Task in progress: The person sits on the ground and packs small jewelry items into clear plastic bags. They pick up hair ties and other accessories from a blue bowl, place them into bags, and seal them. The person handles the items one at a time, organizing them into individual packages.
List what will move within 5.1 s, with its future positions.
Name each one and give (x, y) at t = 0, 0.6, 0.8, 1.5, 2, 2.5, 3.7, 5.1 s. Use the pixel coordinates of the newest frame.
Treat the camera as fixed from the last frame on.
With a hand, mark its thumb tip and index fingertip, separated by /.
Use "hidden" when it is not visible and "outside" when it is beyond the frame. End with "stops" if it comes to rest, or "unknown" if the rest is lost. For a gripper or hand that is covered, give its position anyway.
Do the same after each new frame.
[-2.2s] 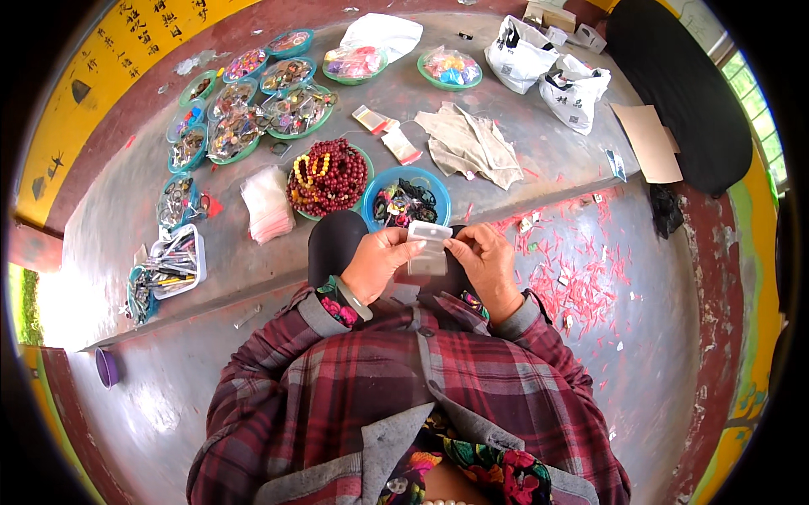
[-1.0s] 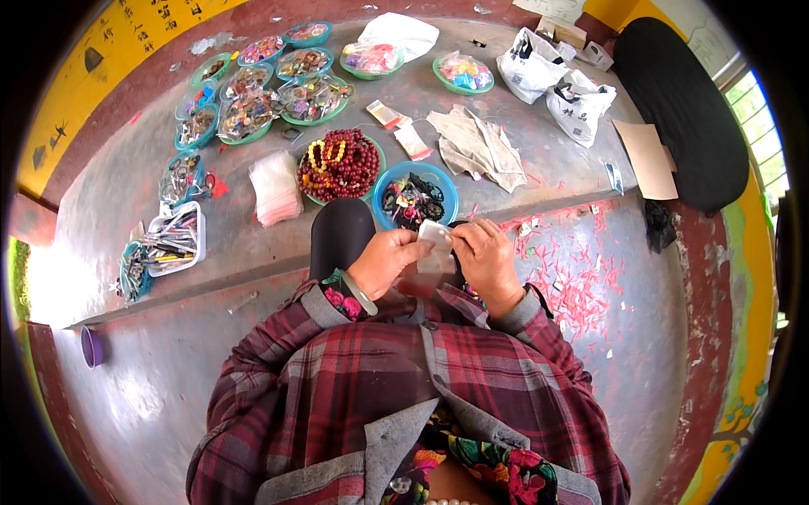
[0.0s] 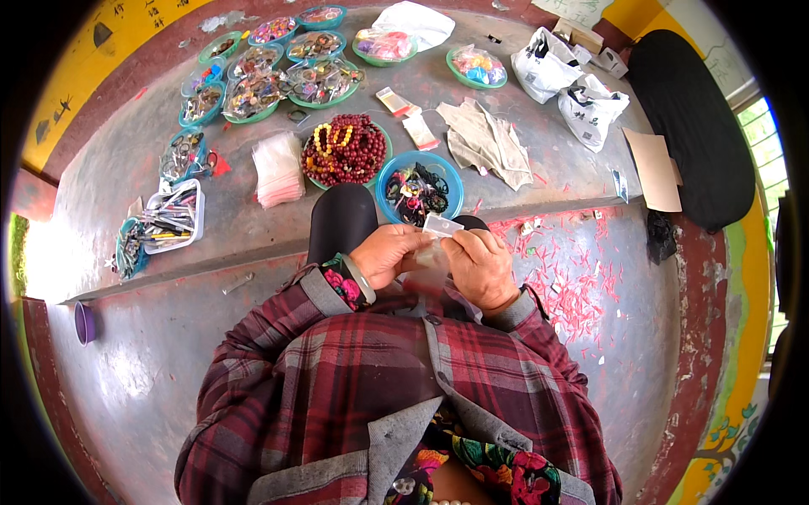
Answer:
right hand: (451, 251)/(447, 244) (460, 239)/(469, 228) (462, 238)/(474, 231) (457, 257)/(451, 246) (447, 263)/(445, 254) (458, 237)/(466, 224) (448, 258)/(445, 247) (462, 254)/(456, 240)

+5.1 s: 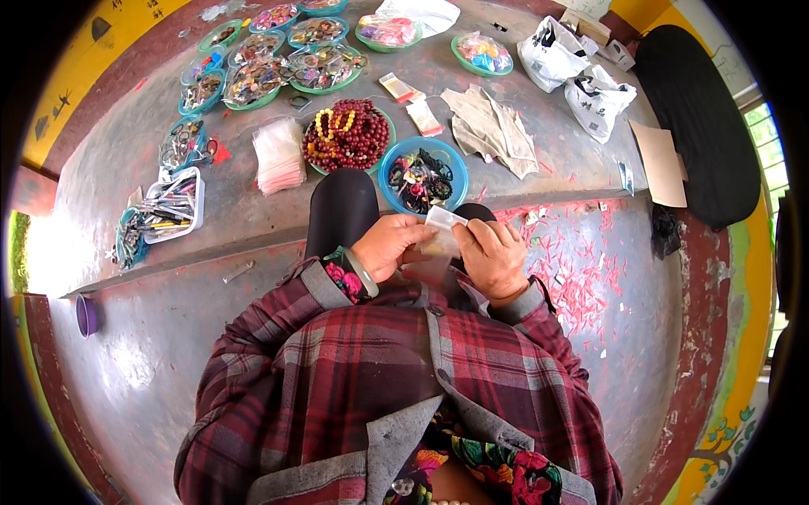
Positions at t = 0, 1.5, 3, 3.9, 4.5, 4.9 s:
right hand: (467, 241)/(461, 227) (447, 247)/(449, 241) (456, 232)/(461, 223) (453, 243)/(450, 235) (462, 229)/(465, 220) (462, 234)/(461, 226)

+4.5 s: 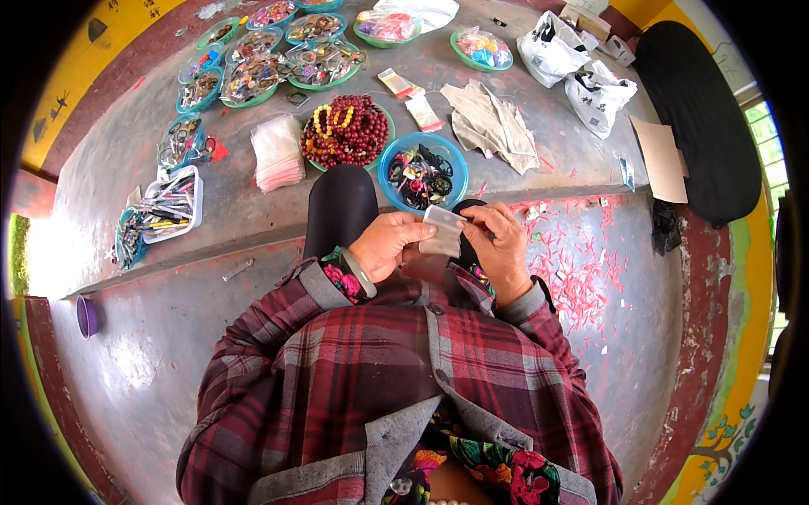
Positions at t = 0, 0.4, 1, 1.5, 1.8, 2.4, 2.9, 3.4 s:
right hand: (462, 226)/(465, 217) (462, 230)/(462, 222) (456, 245)/(451, 233) (453, 237)/(456, 228) (460, 223)/(463, 213) (457, 232)/(458, 223) (459, 235)/(455, 223) (450, 244)/(445, 230)

